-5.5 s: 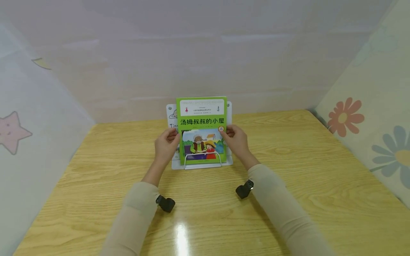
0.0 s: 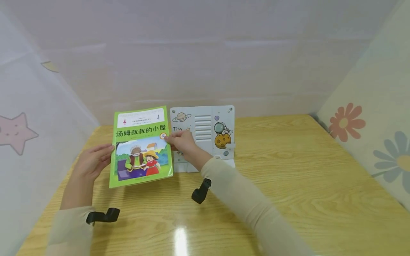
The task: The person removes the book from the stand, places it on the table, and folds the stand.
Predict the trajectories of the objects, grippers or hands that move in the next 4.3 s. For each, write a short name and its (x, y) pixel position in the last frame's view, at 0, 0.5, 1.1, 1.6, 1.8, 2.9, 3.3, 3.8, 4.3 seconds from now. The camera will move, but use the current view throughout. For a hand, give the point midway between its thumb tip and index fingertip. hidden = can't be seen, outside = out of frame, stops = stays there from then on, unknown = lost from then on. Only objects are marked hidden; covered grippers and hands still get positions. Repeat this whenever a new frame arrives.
green illustrated book: (142, 146) (132, 156) (129, 162) (131, 166) stops
right hand: (168, 139) (159, 149) (155, 156) (158, 162) (159, 163) (161, 164) (161, 162) (159, 158) (163, 148)

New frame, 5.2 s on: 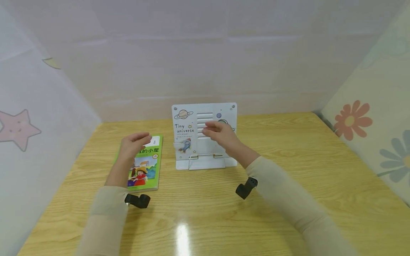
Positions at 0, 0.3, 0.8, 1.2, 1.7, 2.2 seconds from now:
left hand: (154, 134) (160, 135) (171, 137) (177, 139) (183, 141) (187, 142)
right hand: (208, 127) (224, 128) (239, 134) (241, 137) (233, 139) (231, 140)

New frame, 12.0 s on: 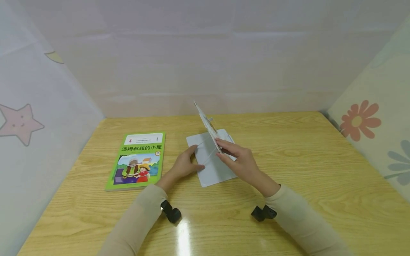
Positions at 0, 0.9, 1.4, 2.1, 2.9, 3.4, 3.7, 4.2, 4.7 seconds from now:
white space-themed folding book stand: (215, 148) (224, 146) (224, 145) (215, 149) (212, 149) (209, 150) (208, 151) (207, 153) (207, 156)
right hand: (222, 149) (248, 139) (247, 139) (226, 147) (207, 160) (200, 167) (197, 170) (192, 176) (190, 181)

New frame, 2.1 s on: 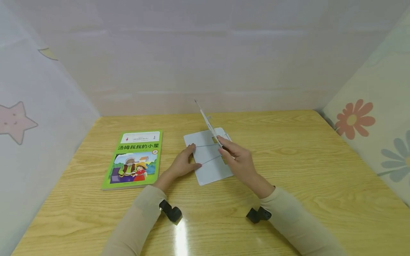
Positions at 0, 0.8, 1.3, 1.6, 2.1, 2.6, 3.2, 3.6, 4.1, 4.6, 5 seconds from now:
white space-themed folding book stand: (213, 147) (209, 148) (207, 149) (205, 150) (204, 152) (204, 155) stops
left hand: (202, 154) (200, 153) (181, 134) (183, 139) (179, 146) (177, 153) (177, 159) stops
right hand: (224, 145) (204, 159) (198, 166) (195, 168) (189, 174) (187, 179) (187, 183) (187, 183) (210, 165) (242, 161) (240, 163)

